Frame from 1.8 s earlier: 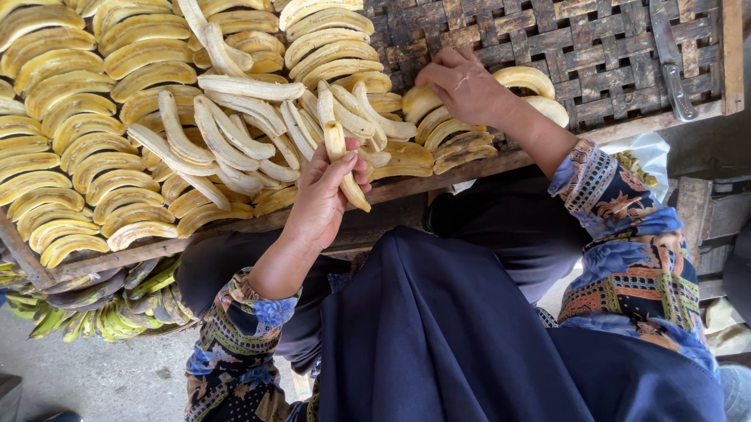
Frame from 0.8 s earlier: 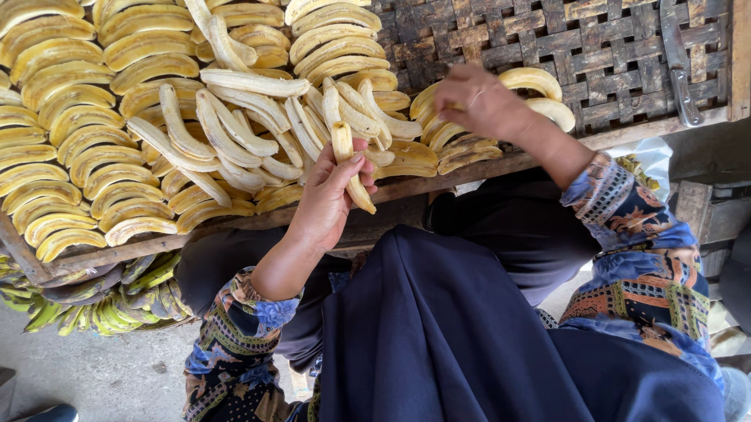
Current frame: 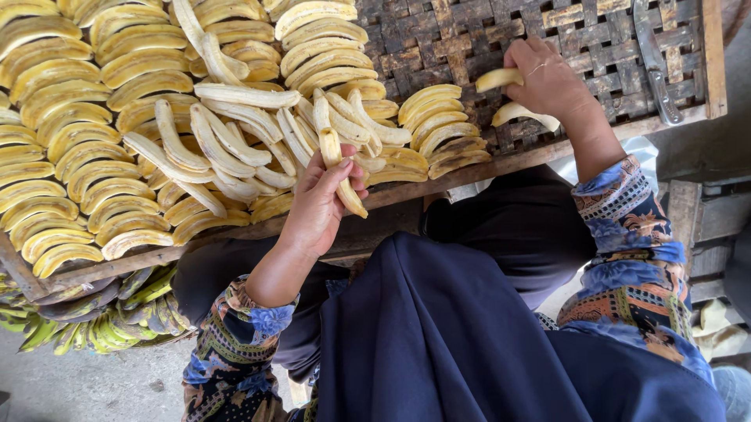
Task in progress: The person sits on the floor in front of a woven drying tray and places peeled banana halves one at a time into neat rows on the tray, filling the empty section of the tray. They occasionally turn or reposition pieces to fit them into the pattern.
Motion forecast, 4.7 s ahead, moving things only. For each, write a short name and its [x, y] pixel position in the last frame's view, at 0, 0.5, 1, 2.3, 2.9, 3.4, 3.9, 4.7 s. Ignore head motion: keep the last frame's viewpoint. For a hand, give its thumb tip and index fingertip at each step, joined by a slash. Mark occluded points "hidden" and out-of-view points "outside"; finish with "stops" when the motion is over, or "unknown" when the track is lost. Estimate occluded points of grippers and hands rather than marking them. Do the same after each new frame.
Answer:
yellow banana half: [502, 77] [411, 83] [423, 56] [398, 53] stops
pale yellow banana half: [523, 113] [523, 113] [523, 113] [517, 113] [402, 47] [404, 29] [400, 33] [395, 35]
yellow banana half: [337, 169] [332, 168] [332, 168] [330, 168] [321, 162] [324, 165] [295, 159] [282, 146]
yellow banana half: [344, 186] [341, 186] [342, 188] [341, 187] [335, 181] [338, 186] [310, 174] [299, 155]
left hand: [346, 161]/[350, 152] [340, 162]/[346, 151] [341, 162]/[347, 152] [341, 162]/[346, 150] [333, 154]/[338, 142] [334, 158]/[339, 147] [301, 150]/[307, 135] [263, 131]/[287, 112]
right hand: [504, 82]/[511, 60] [417, 97]/[407, 79] [436, 63]/[436, 52] [522, 132]/[521, 102] [415, 59]/[403, 41] [412, 40]/[416, 24] [416, 38]/[420, 27] [348, 144]/[322, 143]

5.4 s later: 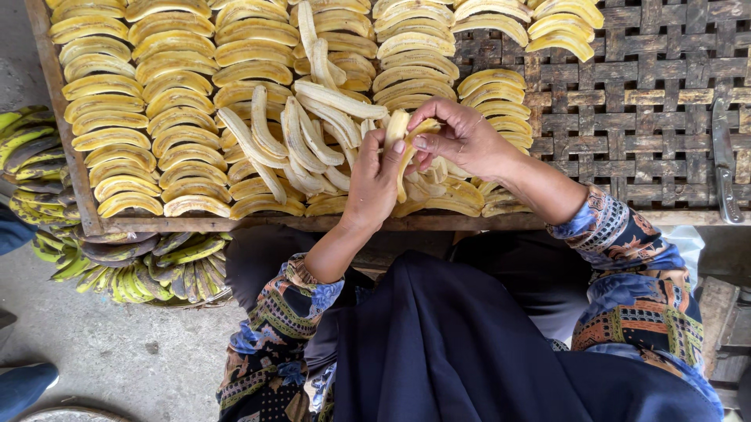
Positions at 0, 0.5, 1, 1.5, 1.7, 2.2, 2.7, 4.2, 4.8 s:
yellow banana half: [411, 129] [495, 53] [487, 63] [491, 55] stops
yellow banana half: [398, 158] [357, 128] [375, 134] [426, 175] [426, 131] [479, 48] [487, 39] stops
pale banana half: hidden hidden hidden hidden hidden hidden hidden [499, 5] [561, 7]
left hand: [400, 143]/[402, 142] [341, 124]/[342, 115] [362, 132]/[364, 124] [431, 189]/[433, 174] [414, 177]/[397, 127] [348, 132]/[346, 121] [342, 123]/[341, 114] [351, 135]/[357, 126] [356, 140]/[362, 130]
right hand: [416, 140]/[410, 128] [514, 40]/[516, 33] [506, 54]/[502, 50] [433, 178]/[400, 167] [453, 132]/[439, 123] [491, 37]/[488, 37] [467, 80]/[465, 67] [501, 14]/outside [565, 29]/[579, 14]

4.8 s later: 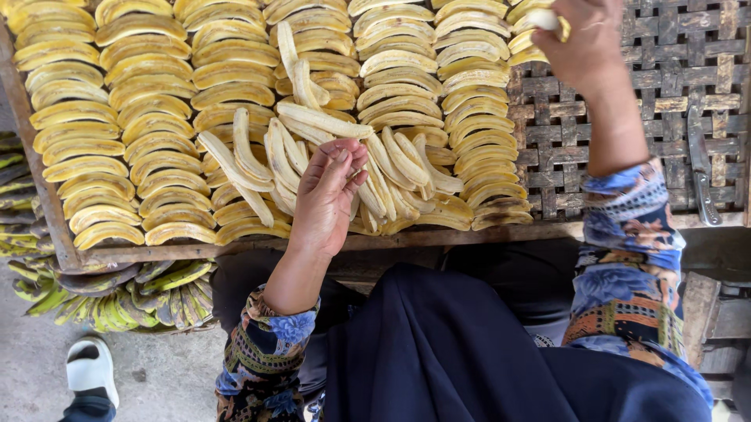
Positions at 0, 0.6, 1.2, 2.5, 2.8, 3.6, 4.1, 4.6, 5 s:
pale banana half: [539, 20] [537, 73] stops
pale banana half: hidden hidden hidden [538, 85] [536, 78] [518, 81] [537, 74] [531, 93] [528, 92]
left hand: [342, 156]/[348, 146] [341, 155]/[347, 148] [328, 148]/[335, 141] [327, 145]/[335, 136] [323, 142]/[333, 135] [330, 144]/[338, 138] stops
right hand: [543, 38]/[555, 24] [547, 79]/[554, 69] [513, 93]/[521, 80] [560, 82]/[555, 71] [543, 88]/[552, 61] [525, 89]/[522, 68] [550, 74]/[559, 57] [543, 97]/[549, 88] [541, 104]/[545, 91]

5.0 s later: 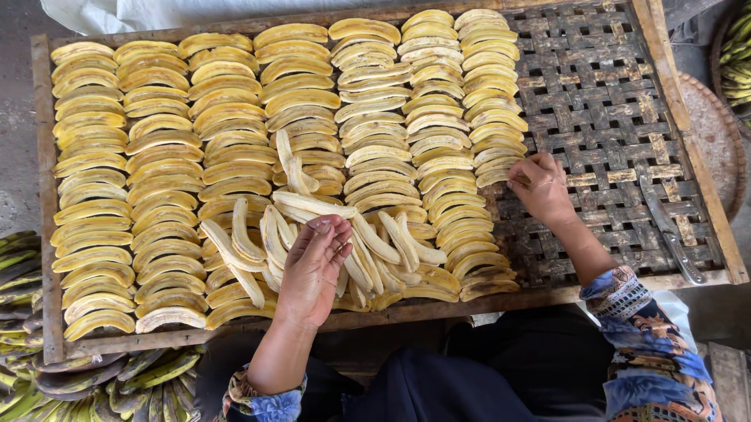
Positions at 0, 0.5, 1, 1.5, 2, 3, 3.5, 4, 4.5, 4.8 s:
short pale banana half: [406, 238] [406, 238] [390, 235] [545, 277] [557, 279] stops
short pale banana half: [398, 240] [398, 240] [384, 231] [540, 274] [536, 264] [539, 270] [548, 267] stops
curved pale banana half: [424, 251] [424, 251] [424, 251] [424, 251] [424, 251] [424, 251] [424, 251] [405, 232] [514, 254] [529, 249]
curved pale banana half: hidden hidden hidden [415, 248] [415, 248] [415, 248] [415, 248] [408, 237] [517, 249] [531, 245]
right hand: [512, 186]/[513, 175] [406, 243]/[405, 216] [388, 245]/[393, 227] [541, 287]/[532, 271] [534, 276]/[529, 261] [557, 272]/[554, 266] [440, 277]/[420, 261] [426, 256]/[414, 237] [533, 241]/[523, 239] [544, 252]/[537, 238]

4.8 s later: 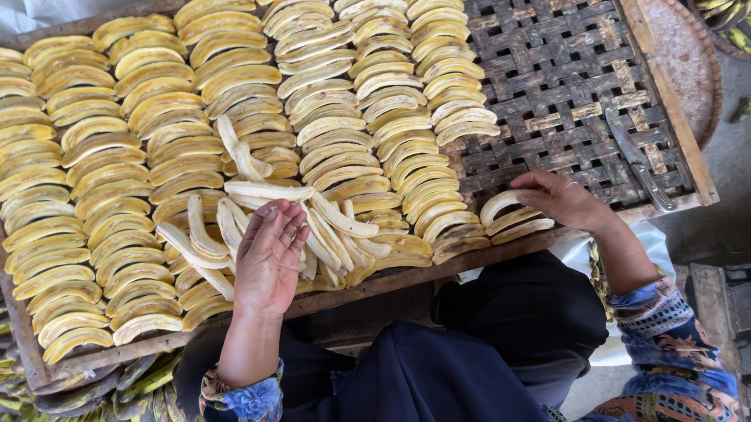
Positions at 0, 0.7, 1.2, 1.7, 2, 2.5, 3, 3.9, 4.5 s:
long pale banana half: [341, 219] [341, 219] [341, 219] [341, 219] [341, 219] [341, 219] [341, 219] [341, 219] [339, 203]
left hand: [273, 216]/[280, 207] [274, 217]/[282, 209] [275, 218]/[283, 209] [275, 219]/[284, 210] [277, 219]/[286, 210] [282, 221]/[290, 212] [283, 221]/[291, 212] [278, 218]/[286, 209] [251, 217]/[259, 206]
right hand: [520, 203]/[512, 189] [495, 218]/[492, 201] [503, 192]/[507, 176] [508, 188]/[512, 178] [505, 188]/[501, 173] [506, 187]/[504, 182] [512, 185]/[511, 178] [463, 199]/[459, 187] [370, 222]/[350, 198]

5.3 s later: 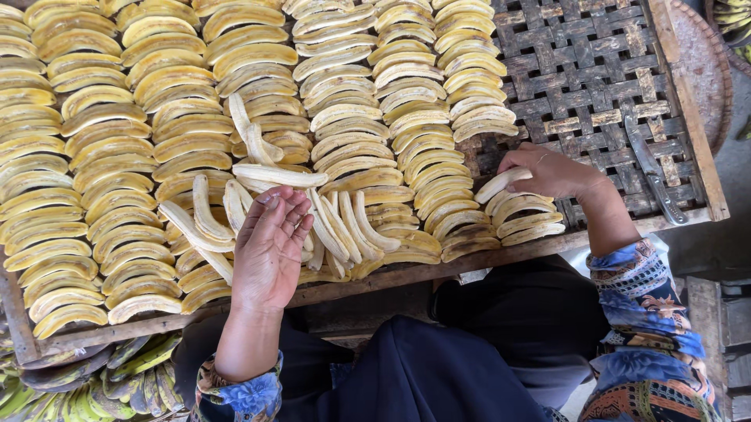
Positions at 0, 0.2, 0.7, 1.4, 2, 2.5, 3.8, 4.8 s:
long pale banana half: [505, 177] [499, 180] [499, 174] [501, 171] [509, 161] [506, 164] stops
left hand: [275, 203]/[283, 193] [278, 203]/[287, 194] [279, 203]/[289, 195] [281, 205]/[289, 196] [284, 202]/[293, 194] [279, 200]/[288, 191] [257, 199]/[266, 187] [256, 208]/[265, 197]
right hand: [510, 190]/[501, 173] [504, 193]/[498, 173] [513, 176]/[506, 164] [505, 184]/[506, 173] [522, 165]/[525, 150] [518, 161]/[519, 153] [367, 281]/[338, 261] [515, 149]/[503, 139]

